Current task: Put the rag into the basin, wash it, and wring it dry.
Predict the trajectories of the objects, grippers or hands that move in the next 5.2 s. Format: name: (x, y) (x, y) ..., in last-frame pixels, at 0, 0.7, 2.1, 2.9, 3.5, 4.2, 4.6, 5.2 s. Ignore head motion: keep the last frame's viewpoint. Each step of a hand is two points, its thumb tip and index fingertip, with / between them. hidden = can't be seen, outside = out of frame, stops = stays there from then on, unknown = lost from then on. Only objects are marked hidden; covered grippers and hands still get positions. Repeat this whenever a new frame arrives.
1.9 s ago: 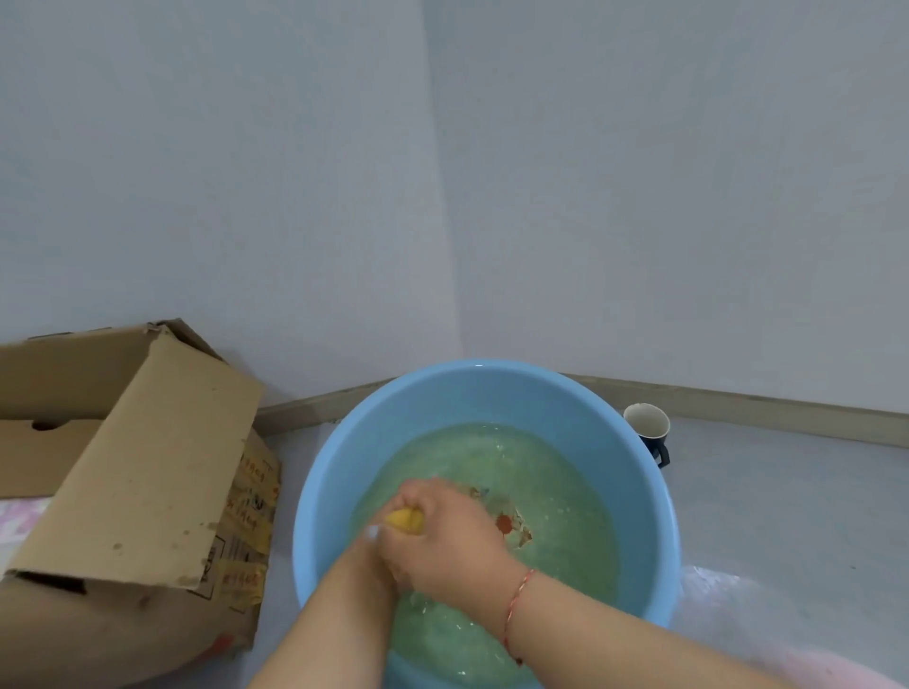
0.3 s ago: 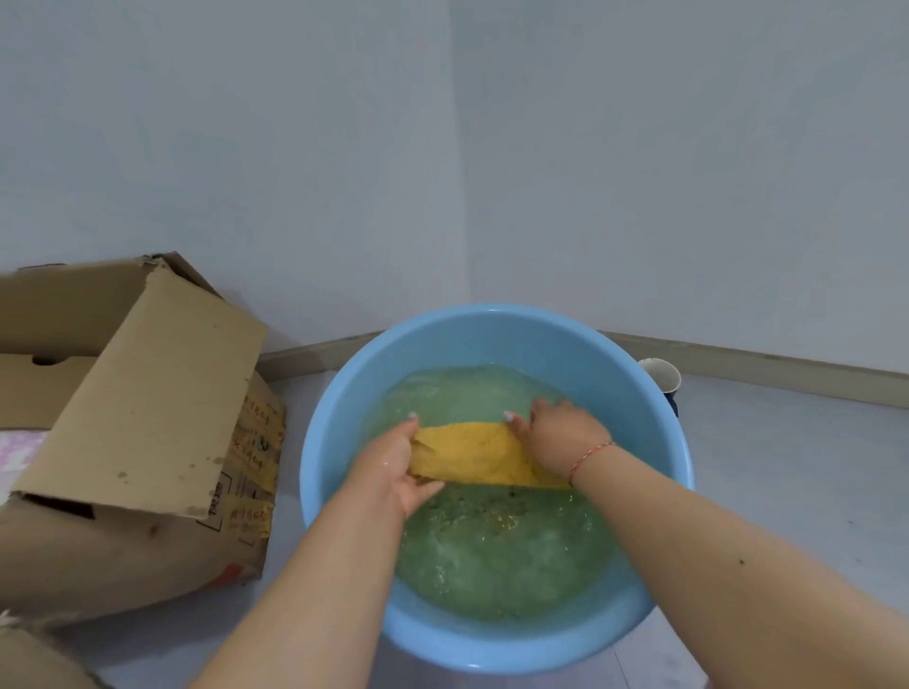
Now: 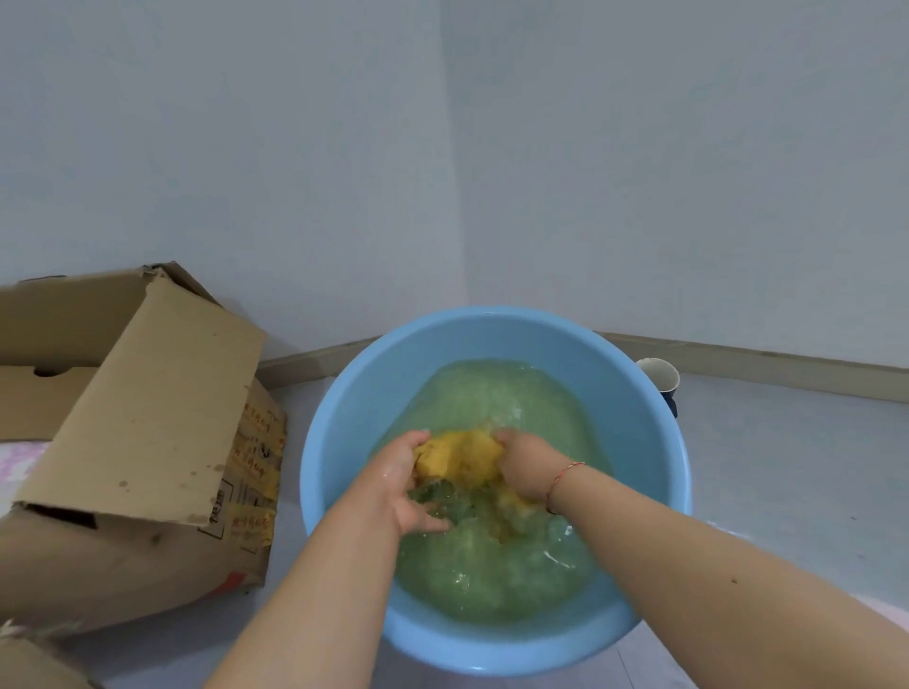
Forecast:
yellow rag with white trim: (463, 459) (465, 444) (454, 399) (468, 430) (481, 447) (493, 401) (471, 405) (482, 434)
left hand: (435, 435)/(440, 451) (440, 409)/(452, 416) (416, 367)/(426, 361) (467, 399)/(465, 396) (438, 439)/(461, 420) (455, 359)/(452, 368) (503, 321)/(483, 337) (470, 395)/(466, 395)
right hand: (501, 461)/(485, 440) (481, 401)/(514, 433) (456, 421)/(423, 441) (474, 460)/(485, 441) (488, 477)/(489, 470) (470, 437)/(491, 431) (452, 417)/(425, 437) (470, 457)/(470, 449)

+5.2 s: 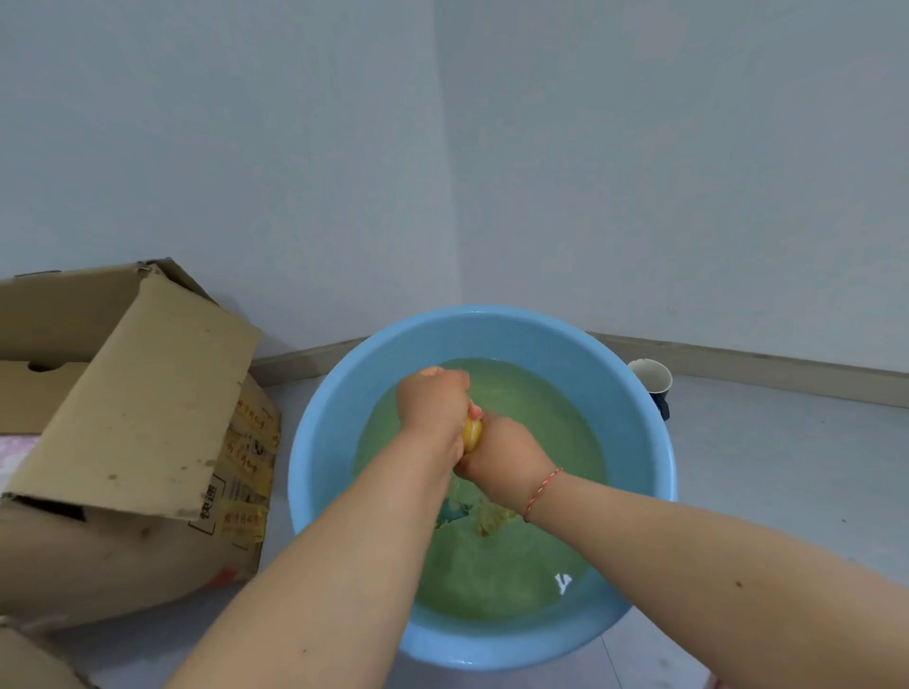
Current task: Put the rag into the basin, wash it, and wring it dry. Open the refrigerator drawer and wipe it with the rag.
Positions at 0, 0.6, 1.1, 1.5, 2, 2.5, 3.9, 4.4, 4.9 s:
yellow rag with white trim: (470, 432) (473, 391) (458, 384) (484, 395) (487, 335) (506, 229) hidden hidden hidden
left hand: (459, 393)/(454, 393) (472, 338)/(469, 364) (451, 388)/(448, 352) (478, 345)/(494, 369) (446, 297)/(459, 317) (426, 128)/(413, 154) unknown
right hand: (458, 454)/(459, 446) (467, 425)/(494, 387) (527, 319)/(508, 350) (501, 309)/(490, 328) (501, 288)/(480, 283) (575, 171)/(587, 188) unknown

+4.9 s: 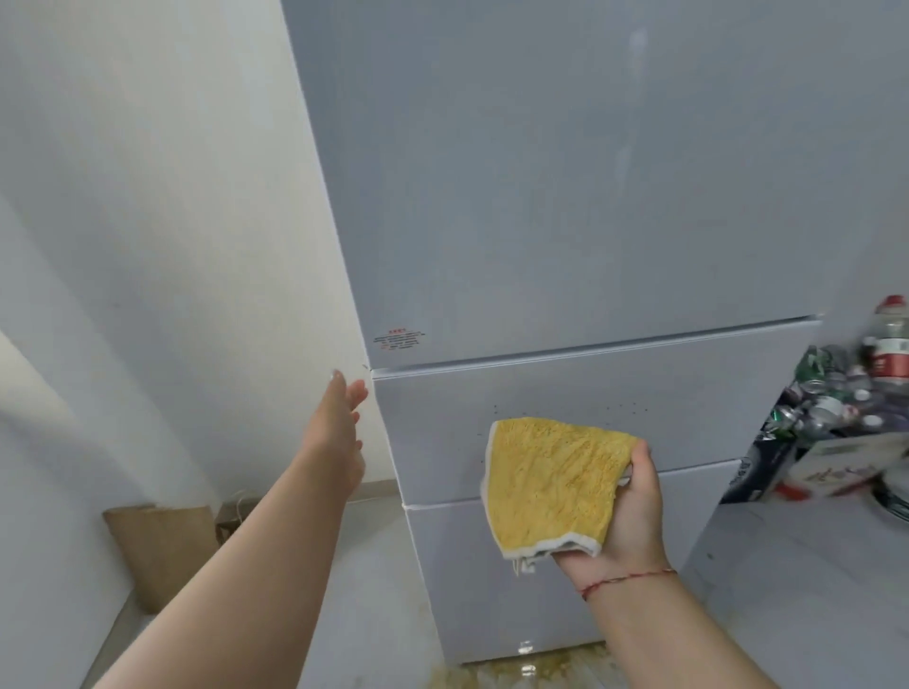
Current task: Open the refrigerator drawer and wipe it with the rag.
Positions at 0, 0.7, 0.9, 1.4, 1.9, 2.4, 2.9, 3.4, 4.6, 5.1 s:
yellow rag with white trim: (551, 486) (838, 391) (855, 308) (639, 369) (687, 357) (435, 407) (521, 466) (638, 462) (606, 381) (441, 391)
middle refrigerator door: (596, 412) (576, 454) (579, 455) (587, 463) (600, 464) (612, 435) (608, 426) (570, 422) (576, 409) (576, 409)
left hand: (338, 372)/(374, 379) (366, 430)/(407, 435) (376, 470)/(397, 450) (355, 480)/(411, 467) (342, 479)/(414, 464) (330, 420)/(415, 425) (336, 383)/(369, 404) (362, 353)/(384, 372) (334, 365)/(382, 392) (326, 361)/(379, 392)
right hand: (631, 440)/(549, 427) (898, 369)/(849, 349) (862, 299)/(826, 305) (614, 383)/(602, 414) (660, 369)/(645, 389) (405, 448)/(389, 415) (562, 425)/(524, 423) (692, 440)/(653, 421) (575, 373)/(620, 366) (402, 396)/(446, 366)

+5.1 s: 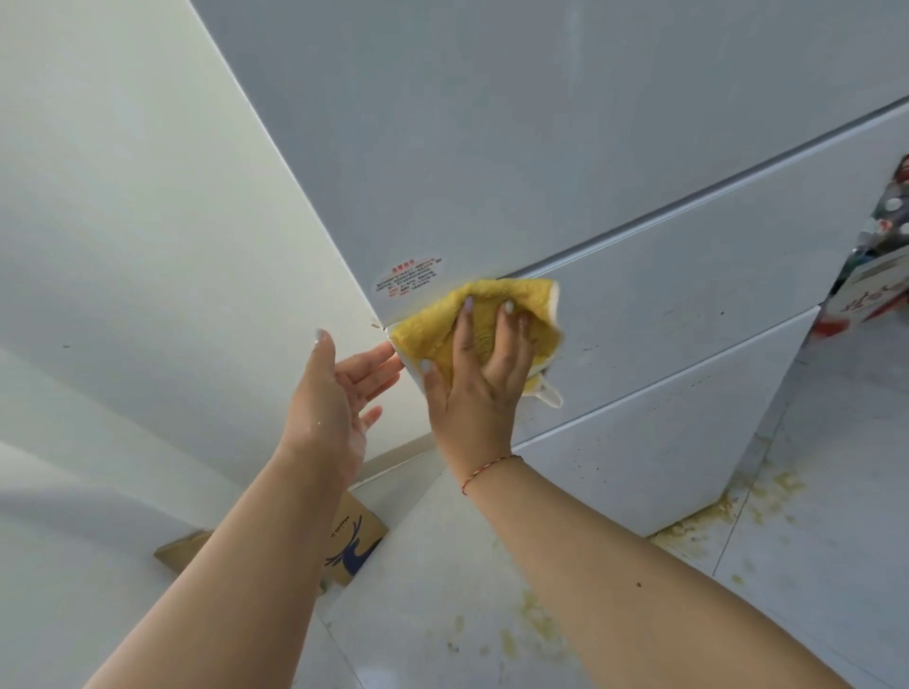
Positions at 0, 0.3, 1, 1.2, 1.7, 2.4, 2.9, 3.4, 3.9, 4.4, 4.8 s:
yellow rag with white trim: (477, 330) (462, 371) (462, 378) (486, 412) (580, 358) (481, 427) (608, 381) (686, 304) (722, 335) (764, 254) (888, 158)
left hand: (322, 335)/(401, 354) (313, 333)/(388, 347) (352, 336)/(389, 362) (366, 364)/(400, 387) (370, 393)/(403, 417) (361, 419)/(398, 444) (470, 372)/(501, 404) (548, 329)/(577, 364) (616, 309)/(647, 344) (673, 262)/(706, 298) (710, 215)/(741, 253)
right hand: (431, 349)/(474, 297) (444, 400)/(442, 357) (432, 407)/(442, 357) (463, 440)/(471, 397) (542, 363)/(594, 327) (501, 403)/(478, 411) (628, 351)/(593, 350) (708, 289)/(708, 277) (733, 312)/(730, 316) (751, 252)/(773, 227) (860, 138)/outside

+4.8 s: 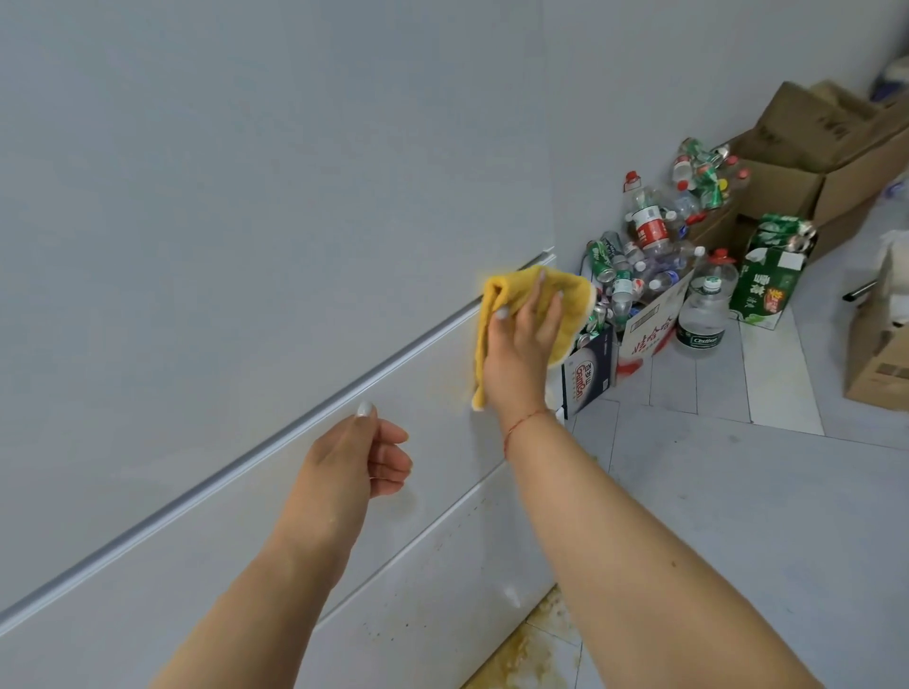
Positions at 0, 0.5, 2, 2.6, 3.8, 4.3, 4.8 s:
yellow rag with white trim: (530, 315) (475, 398) (326, 574) (150, 675) outside hidden hidden
left hand: (366, 406)/(406, 441) (344, 423)/(386, 459) outside outside outside unknown
right hand: (502, 302)/(545, 262) (443, 394)/(486, 366) (338, 537)/(334, 549) (165, 646)/(142, 643) outside unknown

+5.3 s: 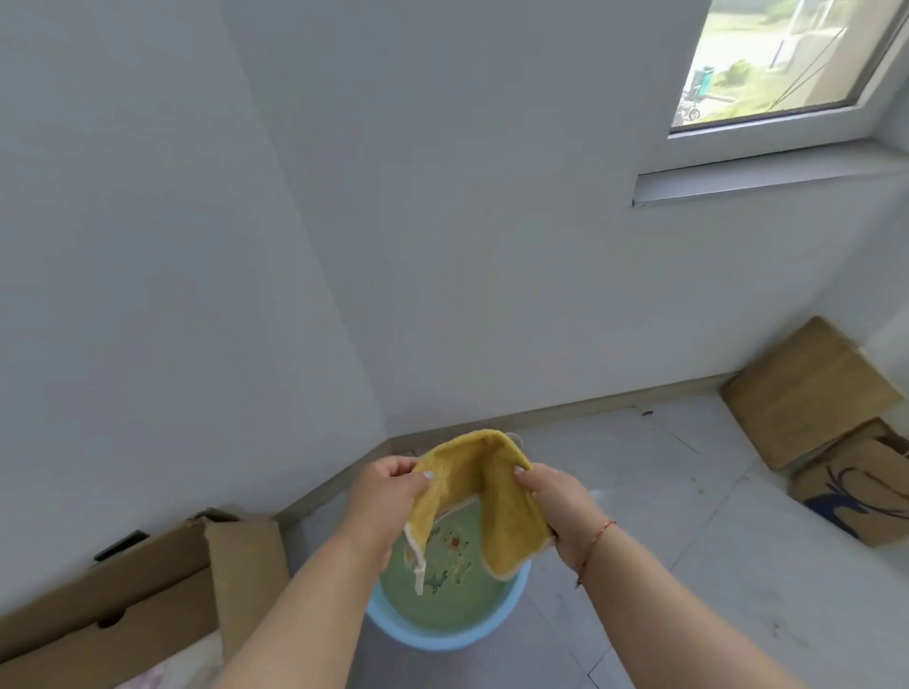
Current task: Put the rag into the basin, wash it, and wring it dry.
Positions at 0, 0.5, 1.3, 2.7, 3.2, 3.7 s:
yellow rag with white trim: (480, 476) (439, 518) (444, 550) (440, 557) (417, 571) (433, 557)
left hand: (431, 481)/(435, 474) (394, 542)/(408, 526) (442, 571)/(425, 549) (424, 549)/(413, 546) unknown
right hand: (514, 469)/(505, 480) (492, 521)/(484, 527) (480, 555)/(451, 532) (474, 562)/(457, 536) (404, 578)/(417, 571) (437, 524)/(454, 542)

